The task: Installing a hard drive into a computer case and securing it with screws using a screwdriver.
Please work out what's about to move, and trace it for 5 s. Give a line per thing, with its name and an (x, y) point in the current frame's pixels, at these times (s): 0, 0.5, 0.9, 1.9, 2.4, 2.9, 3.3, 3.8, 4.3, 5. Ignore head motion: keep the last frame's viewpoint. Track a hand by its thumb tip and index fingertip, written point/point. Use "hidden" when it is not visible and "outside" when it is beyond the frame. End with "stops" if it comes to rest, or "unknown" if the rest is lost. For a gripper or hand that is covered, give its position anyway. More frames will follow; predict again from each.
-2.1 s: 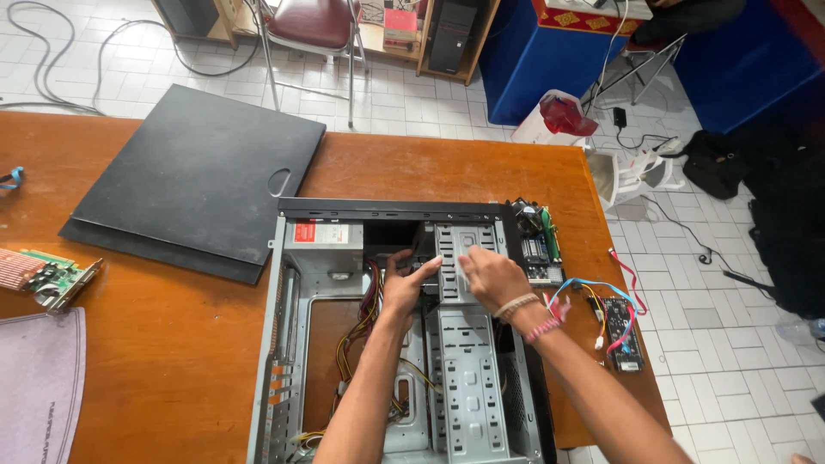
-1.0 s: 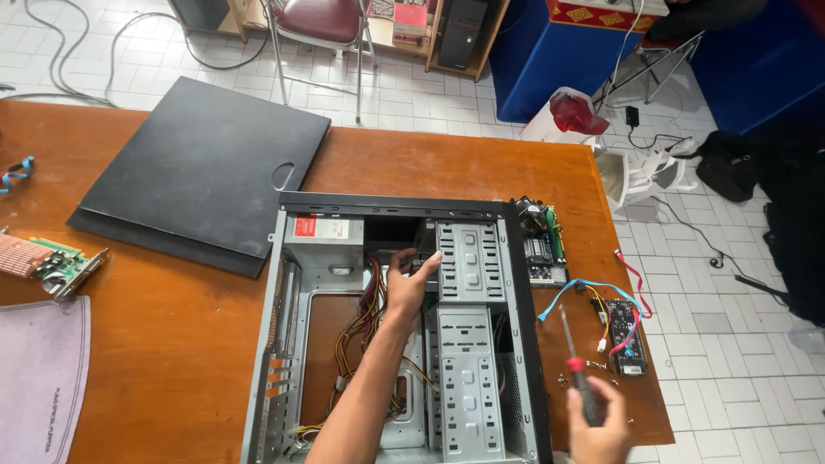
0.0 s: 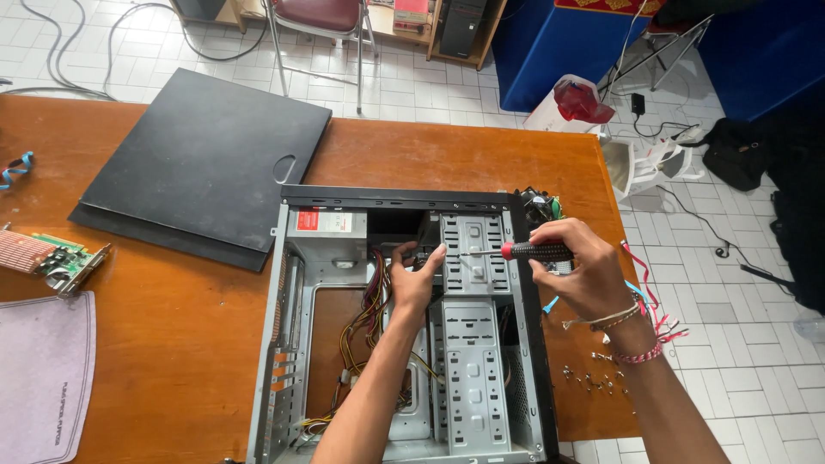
red and black screwdriver: (514, 251) (508, 251) (506, 250) (484, 229) (482, 228) (480, 234) stops
right hand: (526, 260)/(530, 241) (522, 261)/(523, 243) (520, 258)/(520, 241) (477, 222)/(516, 205) (490, 226)/(495, 201) (485, 250)/(486, 205) (484, 229)/(505, 208) (493, 235)/(492, 194) (480, 215)/(498, 193) (494, 227)/(483, 199)

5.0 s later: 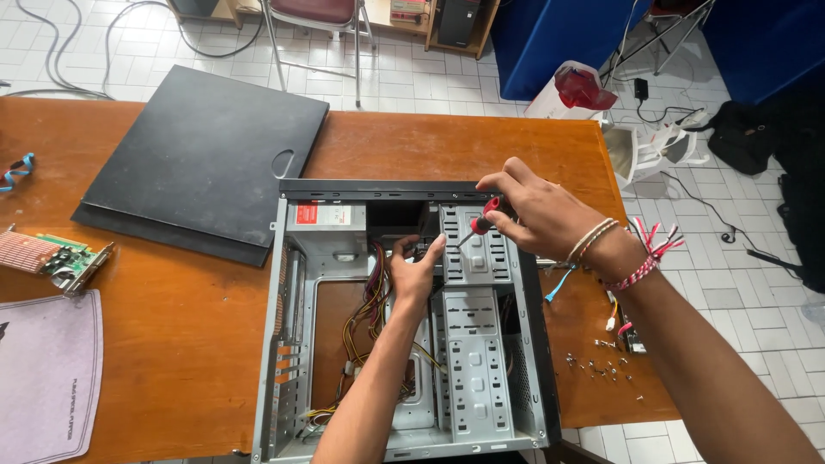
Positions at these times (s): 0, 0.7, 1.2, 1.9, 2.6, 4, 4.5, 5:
right hand: (493, 216)/(482, 188) (479, 224)/(473, 192) (470, 212)/(503, 197) (488, 215)/(487, 188) (493, 228)/(490, 198) (484, 207)/(513, 199) (502, 231)/(498, 200) (484, 221)/(491, 201)

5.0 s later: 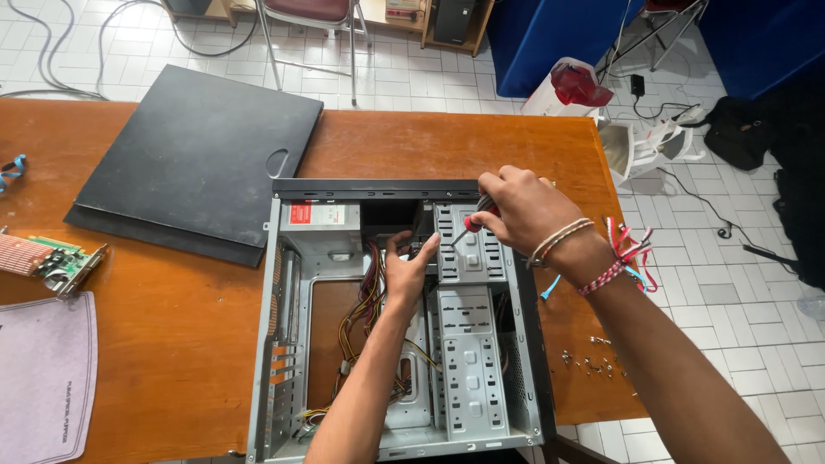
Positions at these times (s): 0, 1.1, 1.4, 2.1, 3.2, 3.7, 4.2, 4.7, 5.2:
left hand: (437, 236)/(407, 234) (443, 242)/(423, 242) (440, 247)/(415, 242) (455, 252)/(457, 242) (414, 296)/(414, 266) (416, 305)/(408, 249) (427, 311)/(406, 257) (427, 308)/(404, 251) (417, 292)/(412, 297)
right hand: (477, 219)/(484, 199) (480, 233)/(493, 215) (475, 232)/(488, 210) (481, 231)/(474, 208) (470, 227)/(487, 212) (469, 225)/(487, 210) (472, 230)/(501, 210) (464, 227)/(478, 196) (455, 223)/(473, 196)

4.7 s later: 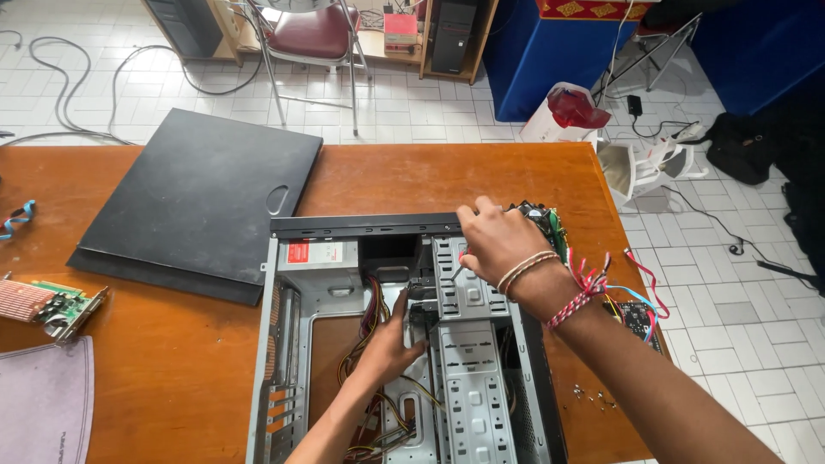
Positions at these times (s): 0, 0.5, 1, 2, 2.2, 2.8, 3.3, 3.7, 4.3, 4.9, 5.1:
red and black screwdriver: (464, 256) (468, 247) (475, 245) (529, 257) (526, 259) (514, 259) (540, 294) (541, 292) (538, 297) (518, 291) (518, 291)
left hand: (427, 345)/(403, 285) (418, 327)/(413, 332) (418, 325)/(405, 347) (423, 339)/(415, 365) (423, 338)/(415, 361) (418, 336)/(414, 342) (415, 357)/(416, 341) (409, 353)/(412, 339) stops
right hand: (461, 262)/(474, 230) (452, 259)/(468, 232) (454, 261)/(476, 230) (536, 268)/(539, 254) (534, 268)/(538, 254) (516, 269)/(522, 258) (550, 302)/(549, 295) (556, 299)/(552, 292) (552, 301)/(550, 295) (533, 295)/(530, 290) (539, 297)/(531, 301)

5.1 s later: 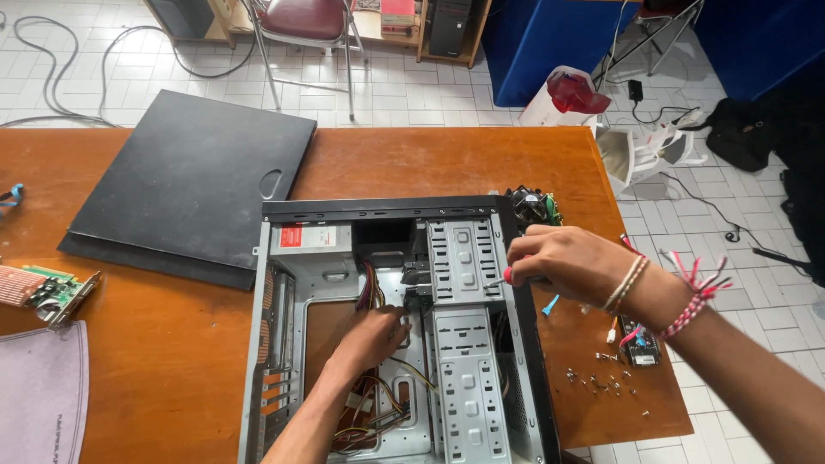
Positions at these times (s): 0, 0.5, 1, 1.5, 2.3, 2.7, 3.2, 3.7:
red and black screwdriver: (512, 275) (524, 273) (529, 274) (490, 277) (481, 277) (482, 277) (479, 279) (466, 277)
right hand: (532, 280)/(524, 285) (533, 282)/(544, 265) (525, 284)/(554, 267) (510, 284)/(497, 276) (486, 282)/(494, 276) (498, 284)/(492, 274) (490, 278)/(490, 277) (480, 267)/(487, 274)

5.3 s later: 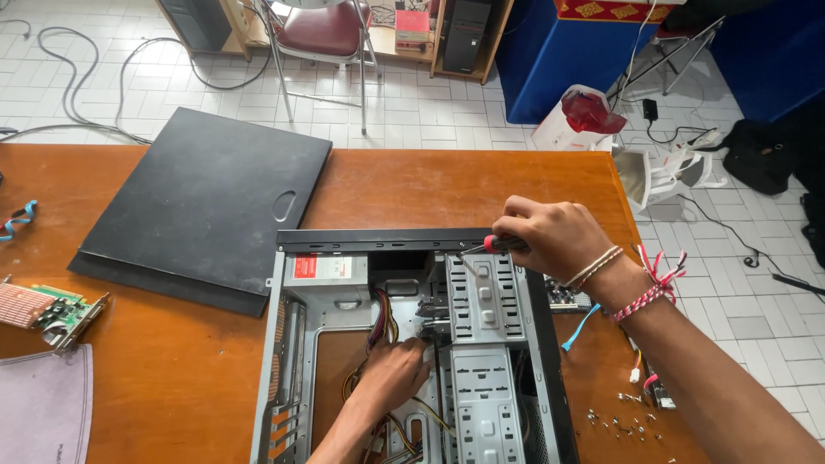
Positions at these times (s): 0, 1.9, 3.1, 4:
bundle of multicolored power supply cables: (378, 342) (378, 388) (398, 413) (412, 414)
left hand: (427, 360)/(422, 359) (391, 336)/(372, 319) (390, 384)/(387, 375) (410, 387)/(389, 382)

